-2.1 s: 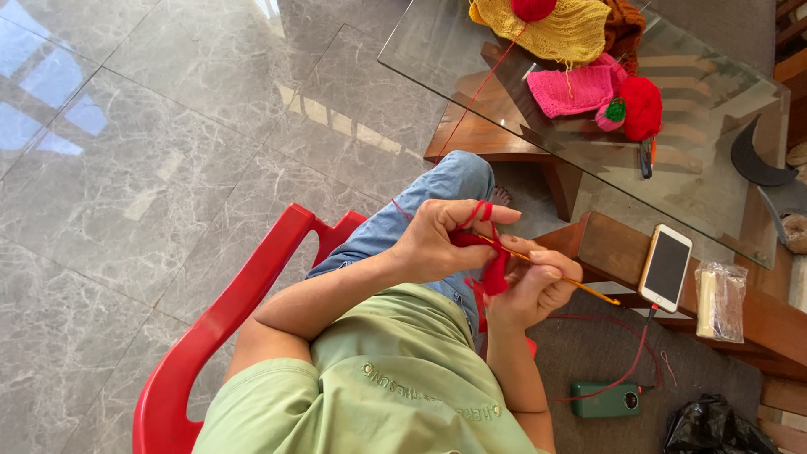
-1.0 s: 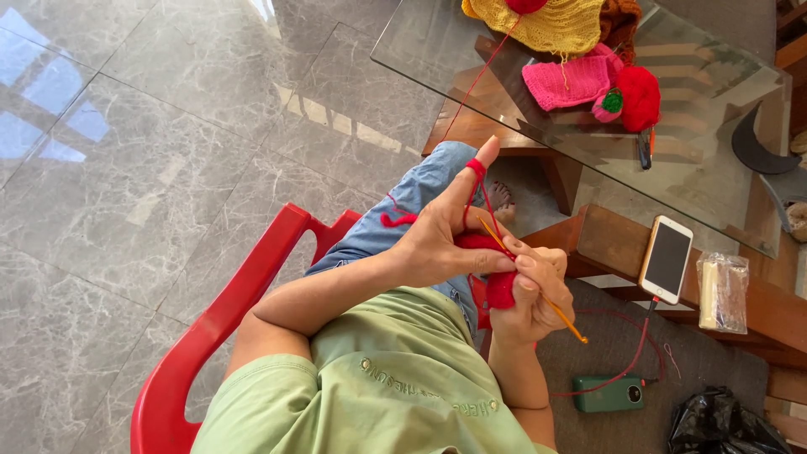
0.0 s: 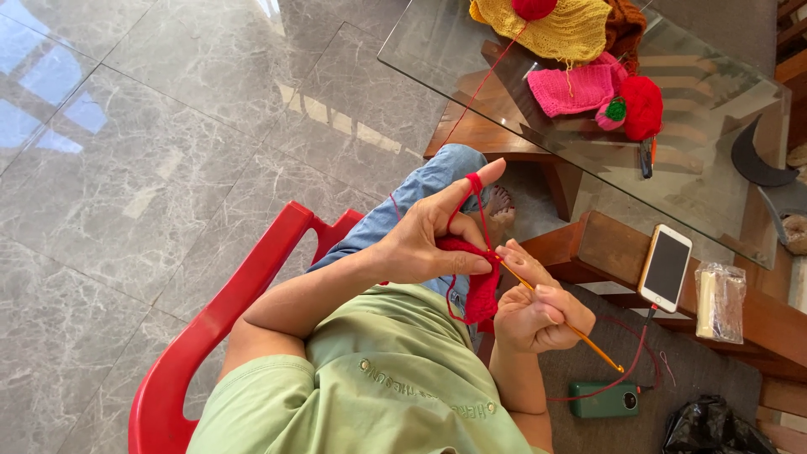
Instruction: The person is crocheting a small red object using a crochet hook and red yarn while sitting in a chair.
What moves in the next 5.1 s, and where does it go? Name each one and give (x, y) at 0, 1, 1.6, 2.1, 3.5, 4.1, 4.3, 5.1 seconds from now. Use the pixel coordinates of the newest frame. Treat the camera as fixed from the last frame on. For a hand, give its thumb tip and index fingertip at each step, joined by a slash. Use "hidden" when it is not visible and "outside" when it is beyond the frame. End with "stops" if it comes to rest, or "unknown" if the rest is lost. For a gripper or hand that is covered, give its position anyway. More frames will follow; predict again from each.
orange crochet hook: (559, 314) (534, 270) (556, 295) (566, 301) (547, 248) (558, 272) (535, 273) (527, 256)
small red crochet piece: (478, 277) (489, 271) (438, 270) (473, 284) (495, 254) (504, 256) (494, 253) (487, 248)
left hand: (489, 276)/(500, 169) (503, 274)/(505, 183) (462, 268)/(514, 227) (474, 273)/(507, 200) (514, 270)/(518, 183) (517, 254)/(521, 191) (518, 255)/(519, 190) (506, 250)/(495, 167)
right hand: (561, 324)/(543, 294) (539, 285)/(524, 262) (569, 303)/(539, 290) (572, 309)/(550, 288) (544, 243)/(520, 244) (558, 254)/(538, 255) (523, 262)/(523, 248) (512, 258)/(511, 236)

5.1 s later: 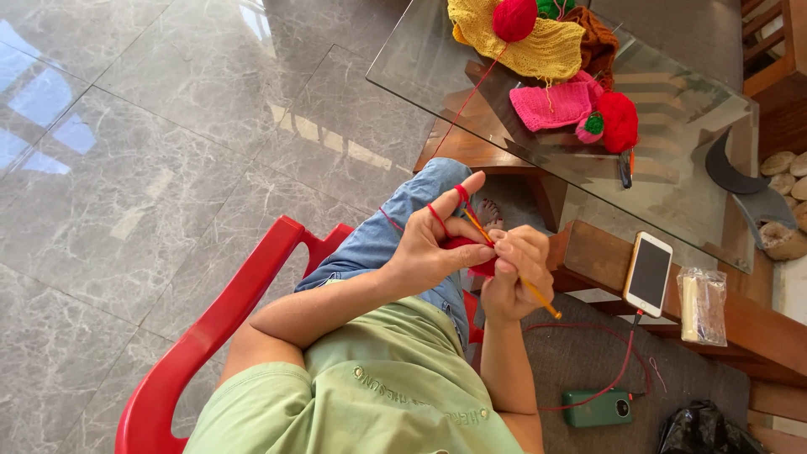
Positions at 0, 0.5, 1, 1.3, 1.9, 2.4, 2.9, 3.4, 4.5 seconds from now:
orange crochet hook: (512, 262) (517, 254) (507, 260) (512, 263) (519, 265) (509, 261) (542, 285) (534, 302) (523, 306)
small red crochet piece: (474, 256) (477, 256) (474, 254) (476, 255) (477, 258) (471, 259) (457, 273) (456, 274) (464, 270)
left hand: (493, 257)/(479, 178) (496, 258)/(472, 173) (491, 258)/(461, 168) (490, 256)/(457, 163) (491, 261)/(459, 162) (485, 263)/(463, 169) (466, 257)/(472, 177) stops
right hand: (498, 264)/(496, 244) (519, 261)/(505, 245) (503, 267)/(497, 250) (510, 276)/(503, 254) (517, 274)/(505, 255) (507, 274)/(495, 252) (545, 293)/(522, 271) (535, 307)/(516, 284) (516, 306)/(506, 284)

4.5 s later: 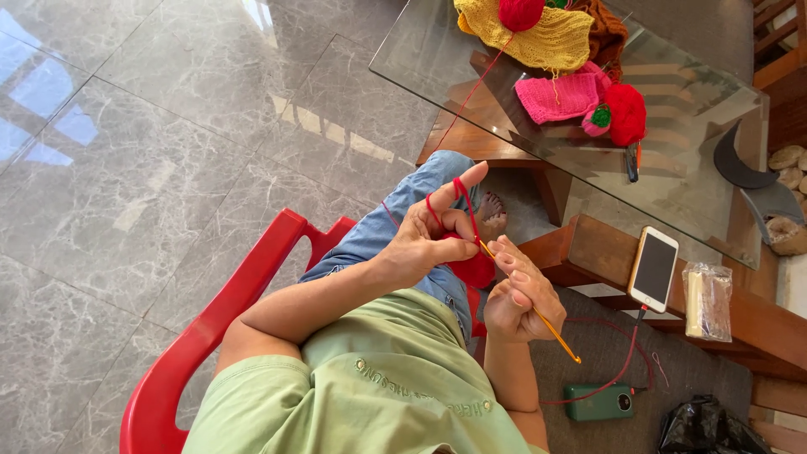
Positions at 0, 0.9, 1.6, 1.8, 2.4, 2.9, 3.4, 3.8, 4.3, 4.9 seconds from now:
orange crochet hook: (530, 301) (559, 297) (566, 273) (561, 287) (551, 288) (547, 288) (545, 288) (548, 281) hidden hidden
small red crochet piece: (470, 265) (462, 272) (473, 262) (475, 257) (474, 254) (476, 258) (476, 258) (472, 258) (424, 215) (421, 200)
left hand: (475, 251)/(480, 167) (469, 258)/(497, 195) (476, 247)/(487, 224) (477, 246)/(486, 222) (477, 241)/(481, 220) (478, 245)/(481, 223) (478, 246)/(480, 224) (472, 247)/(473, 227) (440, 214)/(441, 202) (430, 191)/(437, 189)
right hand: (523, 302)/(513, 279) (567, 304)/(545, 284) (572, 275)/(552, 261) (564, 287)/(545, 269) (549, 291)/(533, 268) (544, 288)/(529, 267) (542, 287)/(528, 267) (556, 285)/(536, 264) (443, 214)/(442, 203) (450, 200)/(444, 201)

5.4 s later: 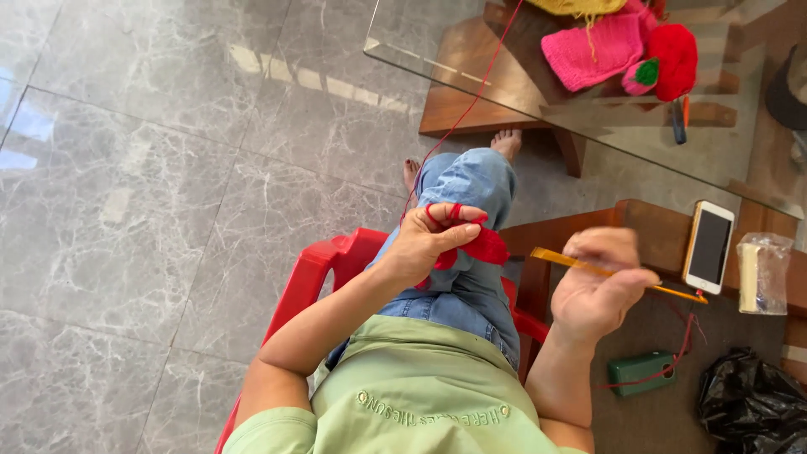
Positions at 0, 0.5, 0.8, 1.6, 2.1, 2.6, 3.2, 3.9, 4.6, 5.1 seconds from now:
orange crochet hook: (615, 275) (552, 277) (549, 276) (522, 271) (511, 260) (534, 264) (544, 259) (549, 269) (557, 283) (556, 293)
small red crochet piece: (479, 246) (482, 249) (479, 249) (474, 264) (474, 253) (489, 258) (489, 265) (485, 274) (486, 285) (485, 287)
left hand: (479, 235)/(480, 215) (487, 242)/(487, 223) (488, 243)/(489, 223) (495, 268)/(499, 224) (493, 262)/(457, 178) (484, 259)/(465, 174) (479, 268)/(488, 202) (469, 265)/(490, 212) (464, 274)/(490, 228) (459, 272)/(485, 229)
right hand: (644, 275)/(580, 246) (553, 272)/(524, 255) (547, 269)/(522, 253) (510, 257)/(495, 236) (502, 255)/(498, 238) (532, 259)/(517, 250) (563, 261)/(539, 255) (566, 273)/(543, 267) (569, 286)/(548, 279) (555, 293)/(537, 286)

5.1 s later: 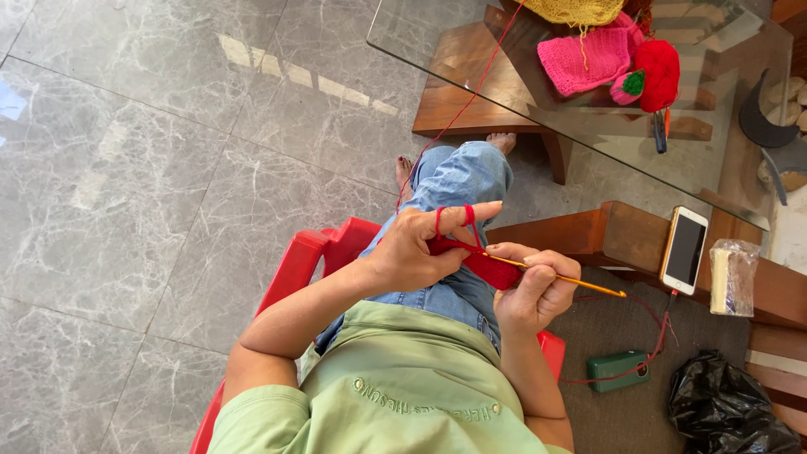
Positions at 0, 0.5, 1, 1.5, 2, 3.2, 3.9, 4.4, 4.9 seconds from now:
orange crochet hook: (554, 275) (559, 278) (501, 271) (544, 288) (537, 273) (504, 275) (517, 267) (542, 288) (554, 296)
small red crochet piece: (485, 266) (487, 268) (466, 247) (483, 264) (489, 266) (478, 267) (480, 275) (478, 266) (469, 265)
left hand: (461, 251)/(491, 207) (463, 253)/(494, 211) (476, 254)/(478, 184) (470, 249)/(485, 208) (472, 246)/(491, 213) (488, 266)/(488, 196) (486, 259)/(489, 199) (484, 260)/(495, 211) (471, 257)/(494, 220)
right hand: (554, 274)/(535, 269) (558, 278)/(539, 270) (488, 267)/(491, 255) (551, 292)/(532, 280) (543, 273)/(523, 264) (499, 279)/(495, 264) (513, 267)/(500, 256) (547, 292)/(526, 275) (552, 294)/(532, 278)

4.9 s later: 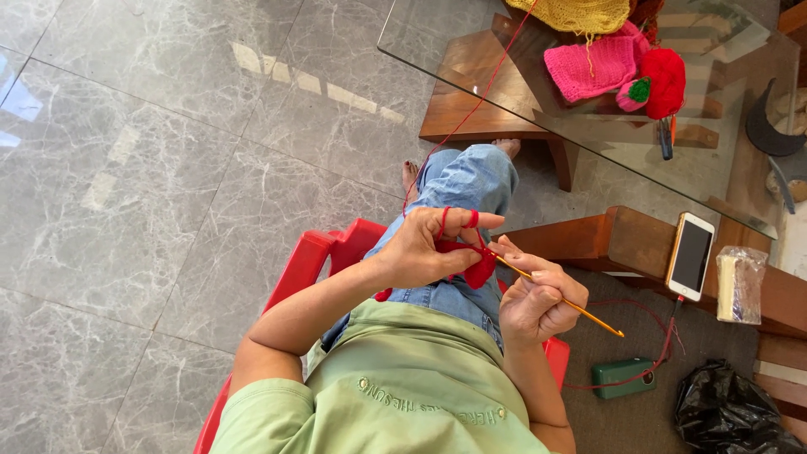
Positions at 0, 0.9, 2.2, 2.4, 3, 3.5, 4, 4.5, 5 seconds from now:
orange crochet hook: (557, 295) (545, 268) (537, 288) (513, 280) (528, 275) (556, 294) (515, 268) (521, 279) (544, 264)
small red crochet piece: (474, 264) (485, 262) (487, 279) (471, 271) (481, 272) (460, 277) (475, 269) (486, 266) (481, 273)
left hand: (476, 256)/(499, 219) (483, 257)/(500, 213) (483, 279)/(453, 163) (484, 276)/(448, 169) (483, 284)/(473, 173) (463, 272)/(489, 193) (484, 282)/(487, 195) (484, 273)/(491, 200) (472, 268)/(492, 225)
right hand: (555, 293)/(536, 278) (543, 269)/(528, 262) (532, 278)/(519, 276) (499, 265)/(497, 260) (531, 282)/(513, 265) (560, 300)/(536, 282) (528, 271)/(509, 263) (515, 276)/(513, 260) (559, 268)/(538, 259)

